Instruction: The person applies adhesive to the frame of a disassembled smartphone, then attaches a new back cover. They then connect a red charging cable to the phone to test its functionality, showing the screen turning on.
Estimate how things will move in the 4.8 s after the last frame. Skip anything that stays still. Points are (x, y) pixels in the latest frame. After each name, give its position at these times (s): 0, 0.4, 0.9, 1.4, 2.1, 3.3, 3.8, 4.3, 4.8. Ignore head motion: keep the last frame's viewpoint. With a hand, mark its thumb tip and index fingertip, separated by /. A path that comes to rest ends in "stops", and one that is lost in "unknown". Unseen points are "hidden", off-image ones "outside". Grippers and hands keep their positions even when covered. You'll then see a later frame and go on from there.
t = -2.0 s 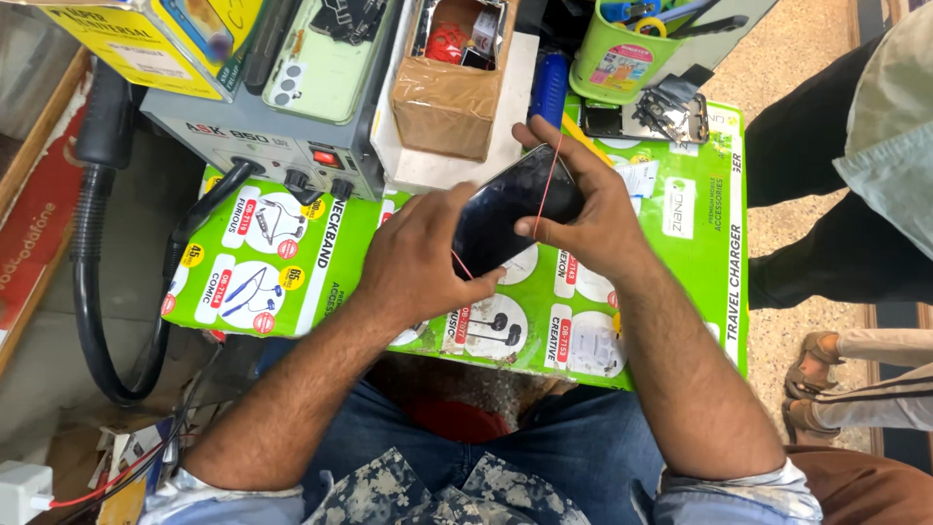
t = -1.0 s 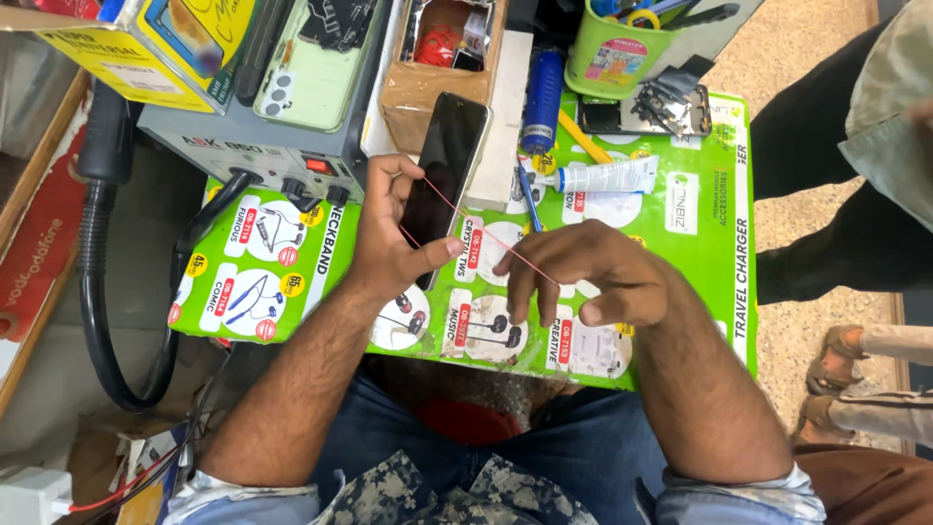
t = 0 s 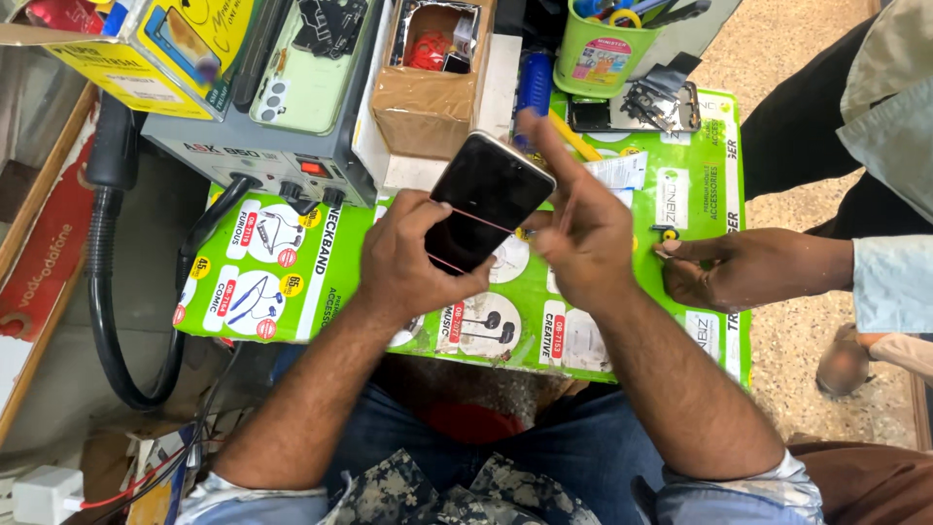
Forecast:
smartphone with cream back: (485, 204) (502, 249) (541, 168) (533, 181) (551, 265) (447, 167) (421, 153) (509, 197) (452, 204)
pink rubber band: (478, 220) (517, 240) (532, 185) (526, 191) (539, 266) (447, 154) (427, 161) (439, 187) (452, 214)
pink rubber band: hidden hidden hidden hidden hidden hidden hidden (555, 167) (548, 206)
left hand: (488, 258)/(438, 207) (457, 289)/(477, 238) (545, 265)/(510, 155) (532, 258)/(509, 155) (507, 317)/(539, 185) (424, 203)/(490, 131) (421, 225)/(461, 128) (492, 263)/(530, 156) (418, 257)/(527, 216)
right hand: (544, 215)/(556, 127) (506, 271)/(501, 209) (599, 203)/(628, 181) (543, 226)/(562, 212) (633, 193)/(555, 211) (498, 216)/(528, 198) (483, 280)/(475, 253) (565, 168)/(560, 177) (576, 189)/(556, 210)

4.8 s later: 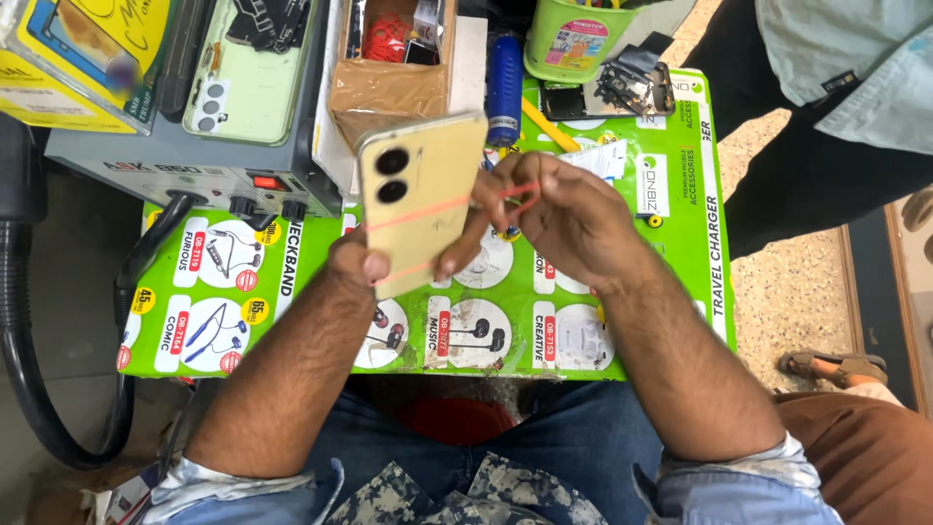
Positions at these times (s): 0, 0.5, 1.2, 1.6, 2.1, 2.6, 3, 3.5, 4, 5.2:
smartphone with cream back: (418, 201) (462, 192) (502, 215) (447, 135) (515, 172) (517, 192) (526, 230) (532, 255) (481, 178) hidden
pink rubber band: (418, 213) (448, 212) (480, 212) (435, 168) (498, 195) (489, 196) (502, 228) (508, 253) (473, 189) hidden
pink rubber band: (522, 195) (712, 150) (523, 204) (586, 265) (540, 141) (539, 187) (546, 223) (555, 253) (497, 141) hidden
left hand: (385, 265)/(500, 209) (434, 259)/(515, 188) (480, 259)/(536, 190) (456, 202)/(423, 67) (510, 241)/(507, 108) (495, 234)/(527, 160) (505, 261)/(554, 205) (490, 289)/(538, 223) (502, 241)/(472, 123) (296, 445)/(285, 420)
right hand: (550, 176)/(530, 199) (690, 167)/(757, 71) (500, 256)/(506, 116) (700, 354)/(617, 322) (534, 319)/(653, 290) (557, 186)/(583, 103) (591, 174)/(597, 175) (579, 232)/(540, 201) (519, 216)/(523, 102) unknown

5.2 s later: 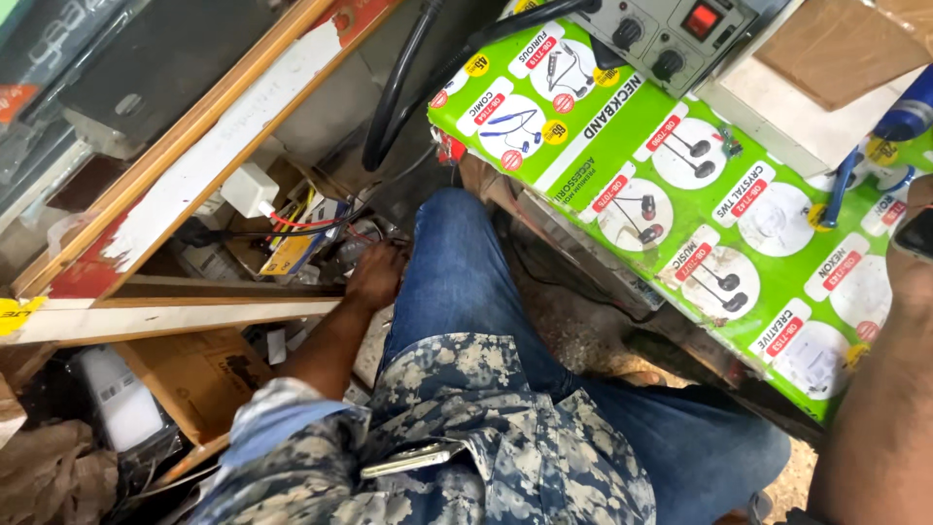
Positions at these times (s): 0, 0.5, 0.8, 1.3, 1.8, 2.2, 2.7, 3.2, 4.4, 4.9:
smartphone with cream back: hidden outside outside outside outside (528, 304) (667, 387) (801, 393) (863, 316) outside
red charging cable: (303, 229) (303, 229) (303, 229) (306, 228) (346, 257) (377, 283) (417, 285) (469, 283) (585, 288) outside
pink rubber band: hidden hidden outside outside outside (839, 306) (670, 395) (806, 358) (872, 288) outside
pink rubber band: hidden hidden outside outside outside (875, 295) (691, 427) (823, 311) (882, 265) outside
left hand: (400, 277)/(408, 254) (385, 257)/(373, 255) (383, 259)/(362, 249) (373, 214)/(362, 214) (394, 271)/(398, 270) (342, 294)/(358, 289) (325, 261)/(328, 256) (453, 319)/(435, 314) (633, 319)/(661, 304) (838, 281)/(861, 269)

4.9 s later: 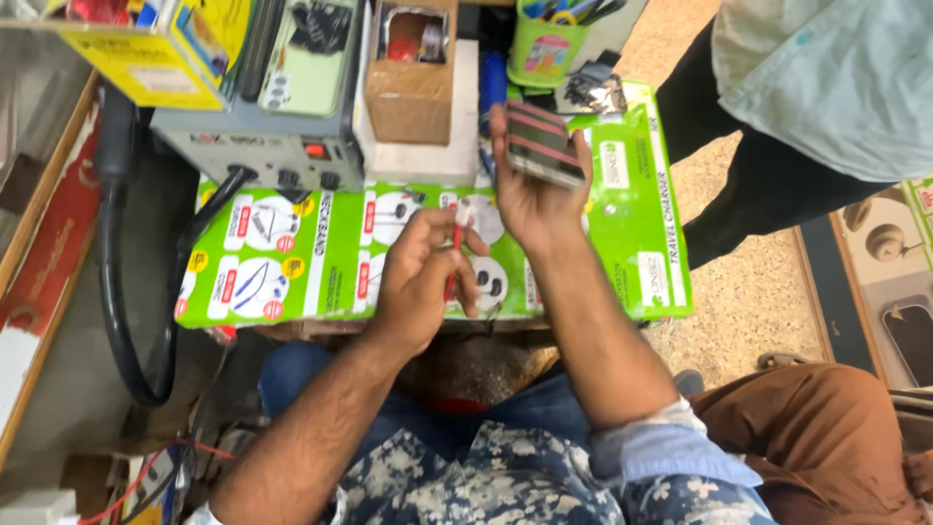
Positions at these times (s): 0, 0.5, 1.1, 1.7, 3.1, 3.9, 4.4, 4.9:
smartphone with cream back: (542, 144) (572, 89) (573, 85) (578, 81) (524, 115) (523, 116) (522, 118) (511, 105)
red charging cable: (453, 270) (469, 240) (460, 256) (462, 259) (486, 287) (486, 288) (486, 289) (489, 280)
pink rubber band: (537, 142) (579, 68) (586, 67) (591, 67) (525, 109) (525, 110) (525, 113) (515, 106)
pink rubber band: (538, 123) (591, 44) (609, 40) (619, 34) (531, 62) (531, 65) (530, 67) (517, 58)
left hand: (457, 243)/(465, 223) (515, 155)/(523, 156) (508, 154)/(526, 151) (508, 157)/(522, 159) (529, 210)/(534, 183) (530, 213)/(533, 188) (528, 214)/(531, 187) (522, 192)/(521, 163)
right hand: (584, 127)/(523, 107) (615, 69)/(564, 29) (626, 74)/(584, 23) (632, 79)/(590, 22) (585, 78)/(499, 66) (584, 82)/(498, 74) (582, 83)/(498, 73) (584, 61)/(534, 49)

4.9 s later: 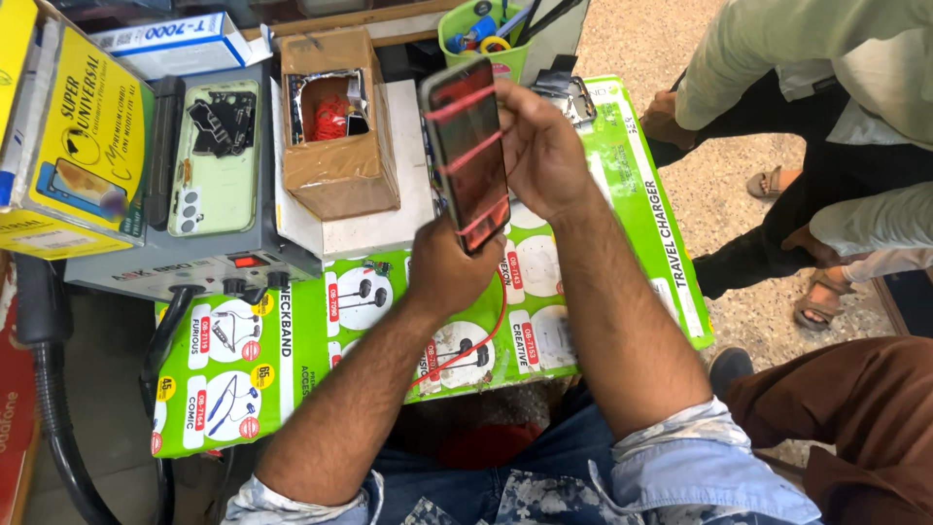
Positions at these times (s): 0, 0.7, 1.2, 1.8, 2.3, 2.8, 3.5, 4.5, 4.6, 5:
smartphone with cream back: (466, 153) (491, 163) (488, 164) (479, 163) (477, 176) (481, 170) (491, 168) (491, 171) (491, 171) (479, 174)
red charging cable: (485, 338) (491, 338) (489, 341) (497, 347) (486, 360) (497, 354) stops
pink rubber band: (471, 153) (492, 164) (489, 166) (481, 164) (479, 175) (482, 169) (496, 168) (496, 167) (494, 168) (482, 171)
pink rubber band: (461, 104) (491, 121) (488, 122) (471, 119) (472, 132) (472, 123) (487, 123) (488, 121) (486, 122) (472, 127)
right hand: (533, 94)/(477, 90) (527, 94)/(489, 103) (524, 95)/(487, 106) (511, 94)/(477, 106) (514, 100)/(479, 111) (515, 97)/(481, 109) (528, 98)/(491, 109) (530, 97)/(491, 109) (526, 96)/(488, 109) (514, 101)/(479, 115)

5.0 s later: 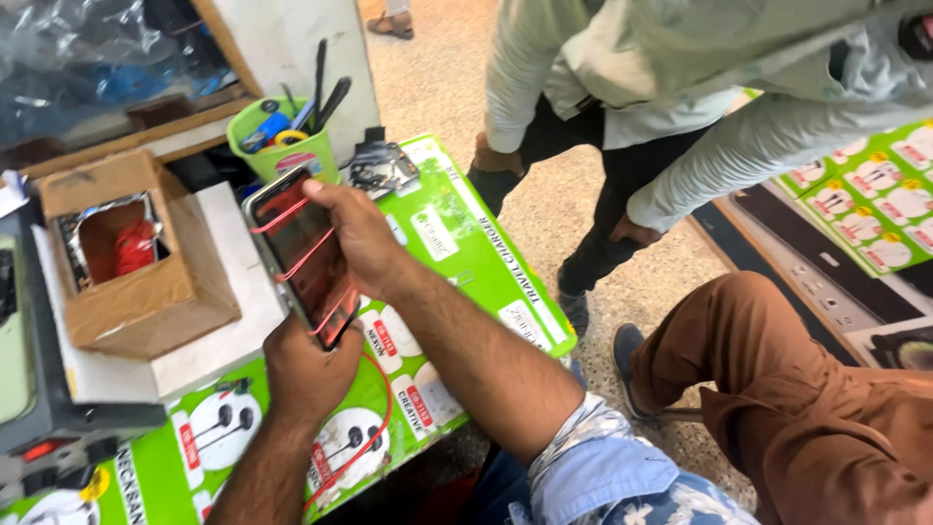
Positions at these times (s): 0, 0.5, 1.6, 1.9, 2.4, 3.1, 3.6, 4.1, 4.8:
smartphone with cream back: (303, 258) (308, 262) (305, 267) (307, 268) (295, 260) (337, 200) (339, 196) (343, 190) (354, 196)
red charging cable: (376, 432) (380, 394) (369, 376) (371, 382) (363, 379) (356, 407) (348, 411) (344, 405) (363, 411)
pink rubber band: (306, 254) (309, 256) (305, 256) (305, 257) (297, 246) (336, 181) (339, 176) (343, 171) (355, 177)
pink rubber band: (281, 217) (285, 216) (287, 215) (282, 218) (275, 203) (338, 141) (342, 138) (348, 133) (357, 137)
left hand: (354, 322)/(336, 298) (352, 329)/(335, 306) (349, 332)/(330, 292) (349, 331)/(331, 292) (345, 330)/(330, 294) (340, 296)/(351, 297) (309, 294)/(319, 280) (277, 284)/(295, 271) (234, 283)/(262, 276)
right hand: (315, 185)/(286, 204) (318, 189)/(289, 205) (320, 189)/(280, 199) (313, 196)/(270, 211) (325, 198)/(270, 193) (407, 135)/(289, 151) (414, 133)/(298, 139) (426, 129)/(318, 121) (445, 140)/(321, 123)

